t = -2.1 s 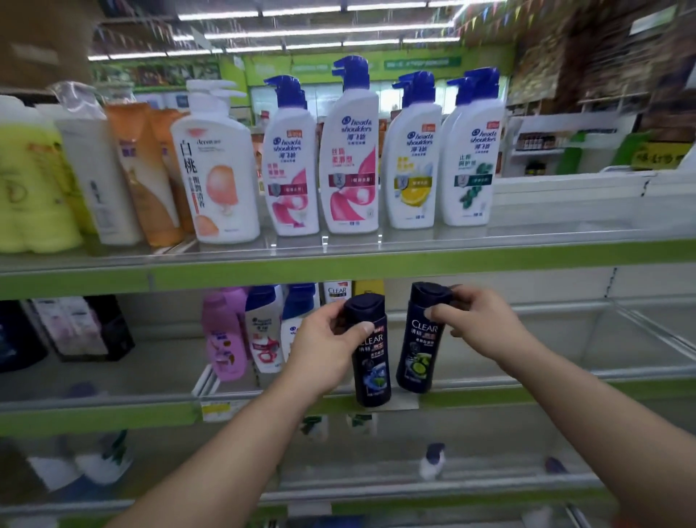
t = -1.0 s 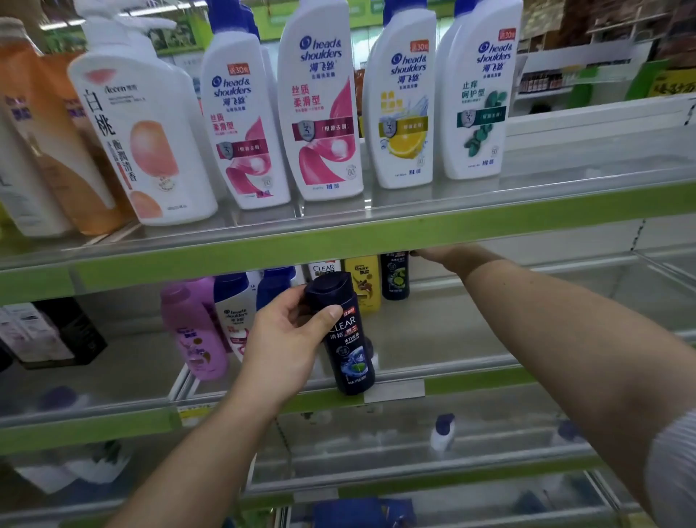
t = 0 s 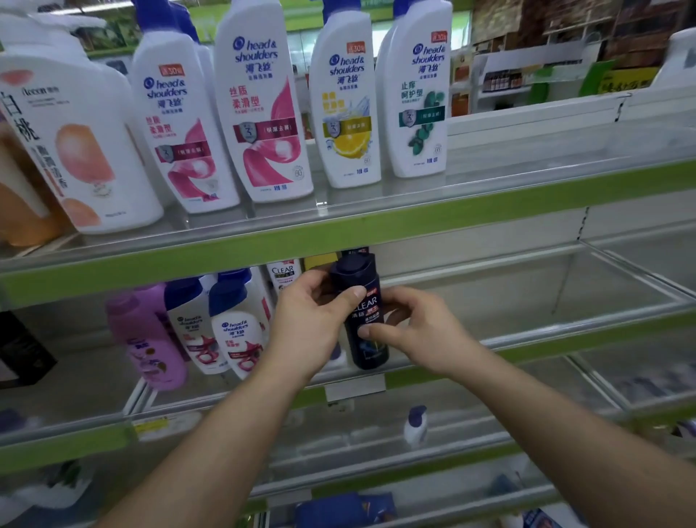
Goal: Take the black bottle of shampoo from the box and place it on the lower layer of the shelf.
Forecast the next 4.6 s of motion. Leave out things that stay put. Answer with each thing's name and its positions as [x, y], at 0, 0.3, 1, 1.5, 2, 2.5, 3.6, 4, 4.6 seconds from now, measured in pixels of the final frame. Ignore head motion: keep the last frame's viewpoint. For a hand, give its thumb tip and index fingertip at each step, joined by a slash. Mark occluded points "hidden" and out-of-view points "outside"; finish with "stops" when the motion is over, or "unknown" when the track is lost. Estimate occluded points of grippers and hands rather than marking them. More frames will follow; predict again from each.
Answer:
dark Clear shampoo bottle with blue label: [362, 312] [389, 279] [378, 268] stops
left hand: [357, 289]/[353, 267] [346, 335]/[335, 297] [304, 409]/[302, 374] [307, 425]/[308, 394] outside outside outside outside outside
right hand: [360, 331]/[364, 306] [386, 280]/[390, 272] [380, 254]/[387, 256] [385, 267]/[396, 257] outside outside outside outside outside

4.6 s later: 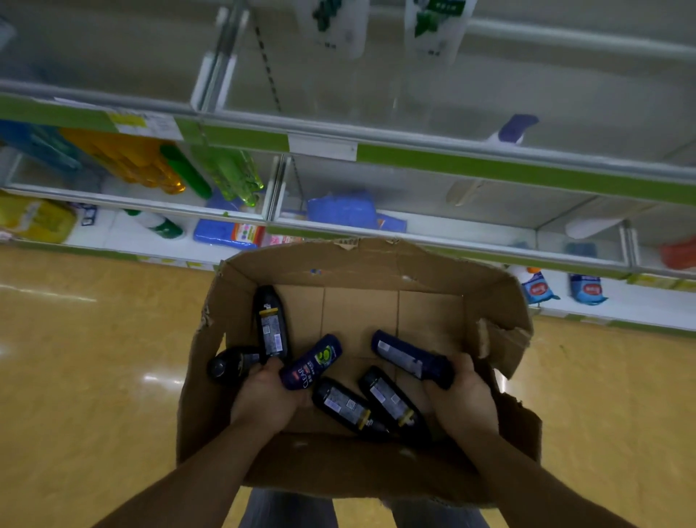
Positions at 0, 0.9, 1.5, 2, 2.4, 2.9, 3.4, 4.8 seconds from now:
dark Clear shampoo bottle with green label: [311, 363] [312, 323] hidden hidden hidden hidden hidden outside
dark Clear shampoo bottle with blue label: [411, 358] [419, 332] hidden hidden hidden hidden hidden outside
left hand: [311, 392]/[291, 367] [317, 332]/[304, 306] unknown
right hand: [426, 377]/[442, 364] [407, 346]/[433, 328] unknown

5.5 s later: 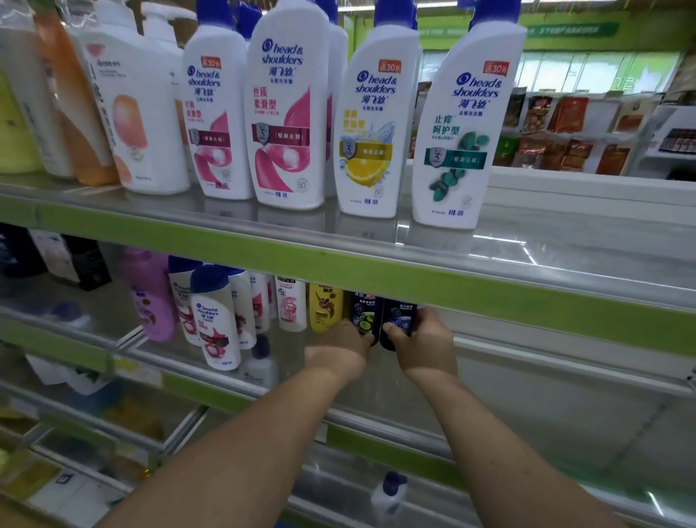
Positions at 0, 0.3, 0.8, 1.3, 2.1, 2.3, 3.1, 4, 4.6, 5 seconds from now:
left hand: [369, 332]/[348, 339] [371, 335]/[353, 342] [300, 382]/[299, 367] outside outside outside outside outside outside outside
right hand: [389, 320]/[407, 320] [388, 321]/[406, 323] [380, 355]/[390, 358] outside outside outside outside outside outside outside

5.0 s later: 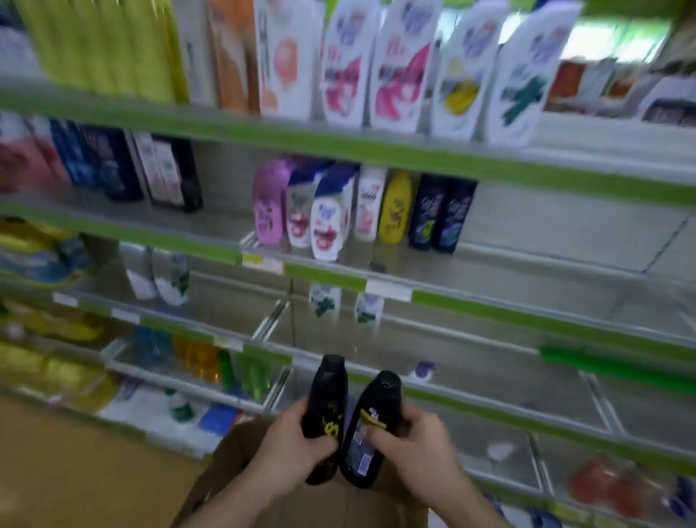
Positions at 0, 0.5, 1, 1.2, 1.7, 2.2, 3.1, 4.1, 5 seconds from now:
black shampoo bottle with gold label: [325, 419] [486, 355] [517, 252] [498, 246] [489, 238] [468, 228] [454, 232] [500, 231] [497, 230]
black shampoo bottle with gold label: [371, 429] [507, 353] [543, 272] [536, 259] [526, 242] [479, 236] [469, 235] hidden hidden
left hand: [334, 445]/[334, 417] [485, 379]/[473, 346] [516, 276]/[515, 253] [505, 266]/[491, 245] [485, 260]/[473, 237] [461, 247]/[449, 228] [451, 253]/[440, 236] [495, 245]/[483, 224] [458, 254]/[449, 237]
right hand: [362, 437]/[362, 408] [511, 346]/[511, 327] [530, 264]/[532, 269] [519, 262]/[525, 259] [510, 212]/[527, 231] [476, 215]/[485, 232] [466, 216]/[472, 234] [486, 241]/[487, 235] [485, 235]/[488, 232]

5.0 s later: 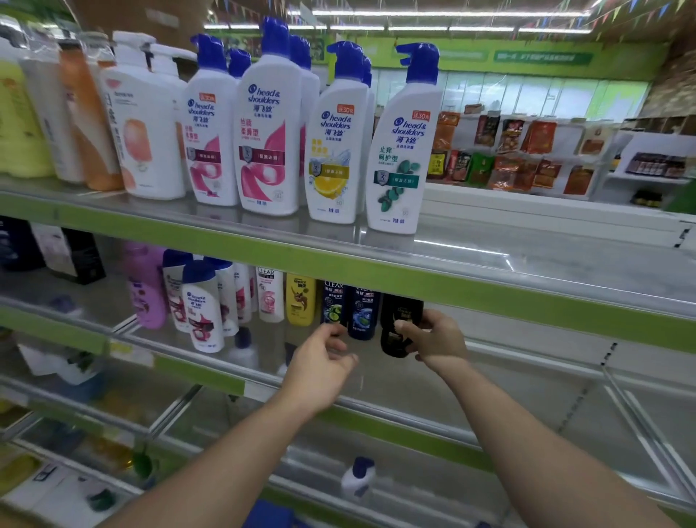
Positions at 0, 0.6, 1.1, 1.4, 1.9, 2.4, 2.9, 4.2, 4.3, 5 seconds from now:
black shampoo bottle with gold label: [400, 323] [393, 318] [394, 310] stops
black shampoo bottle with gold label: hidden hidden hidden hidden hidden outside outside outside outside [119, 519]
left hand: [352, 352]/[346, 328] [338, 358]/[335, 339] [253, 392]/[250, 378] [168, 468]/[171, 455] outside outside outside outside outside outside/[131, 517]
right hand: [398, 322]/[404, 318] [390, 312]/[396, 314] [392, 326]/[417, 315] [318, 389]/[324, 382] outside outside outside outside outside [154, 527]/[168, 510]

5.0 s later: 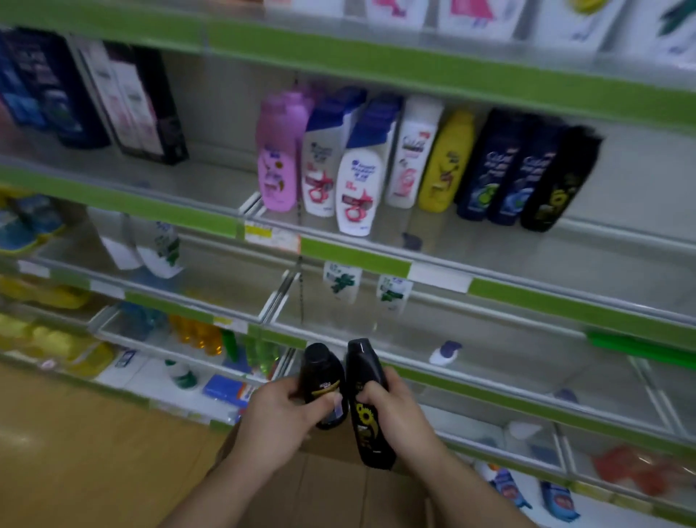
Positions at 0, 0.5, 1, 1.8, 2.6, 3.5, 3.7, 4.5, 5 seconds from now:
black shampoo bottle with gold label: [370, 404] [473, 359] [647, 303] outside [609, 200] [581, 205] [580, 206] [625, 187] [625, 187]
black shampoo bottle with gold label: [323, 386] [423, 326] [580, 278] [619, 244] [580, 254] [565, 233] [565, 228] [591, 216] [612, 214]
left hand: [337, 395]/[327, 386] [441, 337]/[429, 317] [613, 284]/[583, 282] [646, 241]/[619, 242] [601, 256]/[579, 249] [577, 238]/[569, 229] [576, 231]/[566, 222] [612, 214]/[595, 197] [647, 212]/[581, 203]
right hand: [360, 393]/[356, 380] [453, 348]/[456, 333] [618, 291]/[610, 274] [675, 210]/[695, 197] [610, 175]/[604, 192] [573, 202]/[590, 179] [571, 200]/[589, 179] [596, 247]/[598, 218] [618, 227]/[613, 226]

